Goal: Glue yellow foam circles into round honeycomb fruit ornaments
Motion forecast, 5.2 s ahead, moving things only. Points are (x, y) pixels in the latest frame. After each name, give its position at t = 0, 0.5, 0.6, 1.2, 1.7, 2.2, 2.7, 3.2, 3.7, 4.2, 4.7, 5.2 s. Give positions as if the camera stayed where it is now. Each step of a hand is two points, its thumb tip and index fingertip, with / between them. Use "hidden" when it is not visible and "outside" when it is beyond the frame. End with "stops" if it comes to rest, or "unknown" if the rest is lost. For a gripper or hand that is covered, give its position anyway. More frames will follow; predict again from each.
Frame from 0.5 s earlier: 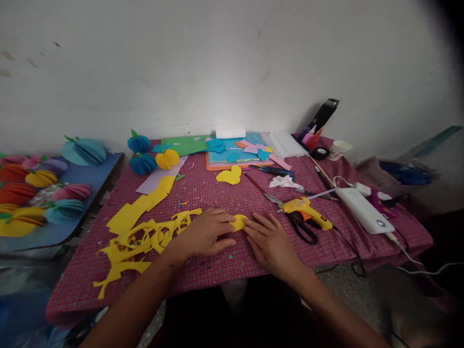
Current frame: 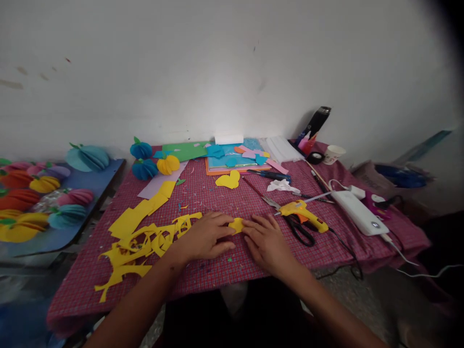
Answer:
yellow hot glue gun: (299, 210) (299, 210) (299, 210) (298, 209) (320, 197) (319, 200) (259, 211) (252, 218) (252, 220) (250, 220) (249, 219) (248, 216)
left hand: (234, 247)/(237, 237) (232, 242)/(231, 238) (231, 242)/(231, 239) (236, 237)/(236, 226) (234, 240)/(235, 234) (233, 231)/(236, 222) (219, 224)/(230, 217) stops
right hand: (247, 236)/(239, 231) (244, 238)/(238, 227) (244, 238)/(237, 227) (310, 216)/(306, 210) (315, 212)/(321, 207) (303, 215)/(302, 217) (259, 226)/(261, 227) (252, 232)/(248, 228) (252, 233)/(250, 233) (252, 232)/(247, 231) (250, 233)/(246, 231) (248, 229)/(241, 226)

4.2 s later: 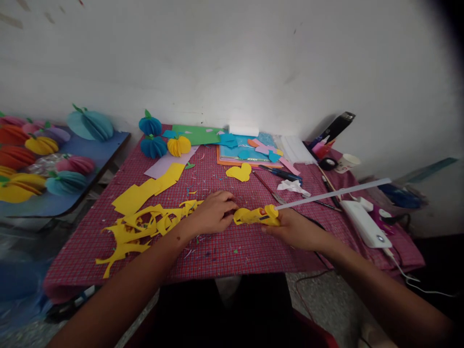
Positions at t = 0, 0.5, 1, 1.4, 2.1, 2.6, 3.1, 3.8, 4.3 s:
yellow hot glue gun: (262, 216) (261, 215) (260, 211) (261, 209) (267, 206) (273, 207) (277, 211) (280, 215) (277, 217)
right hand: (263, 228)/(258, 226) (262, 228)/(257, 226) (259, 224)/(251, 220) (259, 221)/(252, 217) (261, 216)/(256, 212) (270, 218)/(263, 212) (275, 221)/(268, 216) (280, 227)/(271, 224) (278, 228)/(271, 226)

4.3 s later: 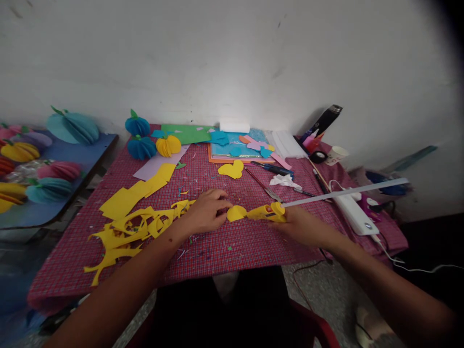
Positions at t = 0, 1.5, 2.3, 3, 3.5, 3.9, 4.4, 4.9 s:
yellow hot glue gun: (269, 212) (267, 211) (316, 203) (303, 207) stops
yellow foam circle piece: hidden hidden hidden (236, 172) (256, 236) (246, 225) (237, 212) (237, 211)
left hand: (227, 214)/(234, 209) (226, 214)/(235, 209) (223, 194)/(228, 192) (233, 169)/(232, 171) (259, 258)/(262, 255) (236, 223)/(243, 219) (232, 208)/(235, 207) (231, 209)/(234, 209)
right hand: (270, 223)/(263, 221) (268, 222)/(263, 221) (312, 210)/(316, 221) (310, 213)/(317, 219) (262, 246)/(261, 260) (255, 221)/(257, 233) (246, 208)/(248, 215) (245, 209)/(246, 215)

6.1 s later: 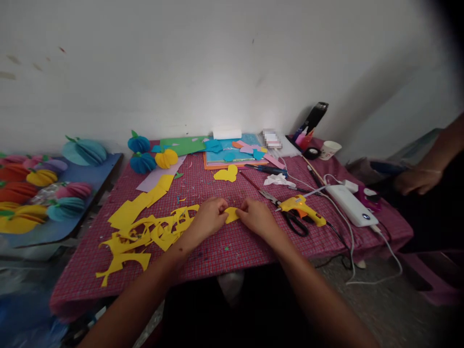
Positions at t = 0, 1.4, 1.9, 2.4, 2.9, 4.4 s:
left hand: (223, 213)/(227, 212) (231, 233)/(236, 218) (230, 244)/(234, 220) (229, 244)/(230, 221) (231, 236)/(233, 225) (222, 179)/(226, 171)
right hand: (240, 209)/(242, 212) (241, 223)/(231, 212) (242, 231)/(231, 217) (235, 233)/(228, 214) (239, 236)/(234, 216) (250, 238)/(246, 241)

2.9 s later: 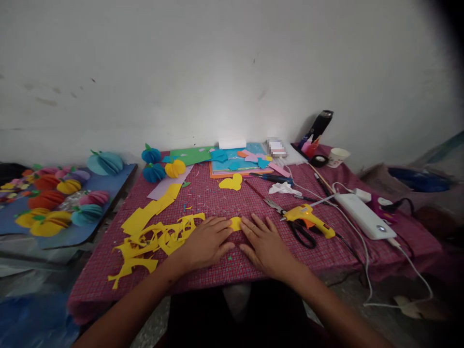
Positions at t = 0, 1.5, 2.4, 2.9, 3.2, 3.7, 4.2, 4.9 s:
yellow hot glue gun: (305, 215) (305, 215) (303, 214) (314, 206) (302, 193) (278, 210) (265, 216) (257, 223)
yellow foam circle piece: hidden (229, 183) (224, 185) (213, 211) hidden hidden hidden hidden
left hand: (234, 244)/(237, 233) (227, 187)/(231, 180) (216, 186)/(218, 188) (205, 211)/(212, 210) (222, 235)/(227, 214) (232, 233)/(233, 221) (234, 238)/(232, 222) (226, 230)/(236, 220)
right hand: (243, 245)/(238, 224) (254, 247)/(250, 250) (310, 224)/(307, 223) (313, 222)/(310, 215) (292, 213)/(300, 205) (269, 221)/(274, 225) (258, 232)/(258, 230) (256, 233)/(259, 240)

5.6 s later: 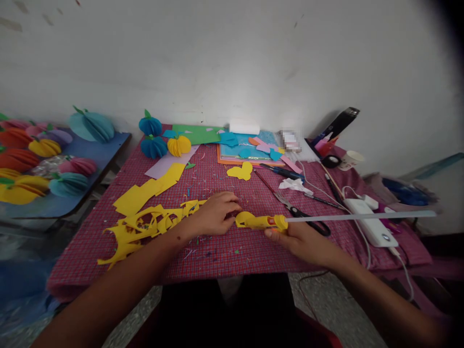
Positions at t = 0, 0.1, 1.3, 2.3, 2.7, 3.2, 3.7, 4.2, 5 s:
yellow hot glue gun: (266, 222) (266, 222) (264, 222) (263, 215) (269, 212) (274, 212) (280, 214) (284, 219) (286, 227)
right hand: (267, 232)/(263, 237) (266, 233)/(263, 237) (262, 231)/(258, 233) (262, 224)/(251, 218) (265, 221)/(256, 218) (269, 220)/(259, 217) (275, 222)/(265, 219) (280, 228)/(268, 220) (282, 235)/(274, 236)

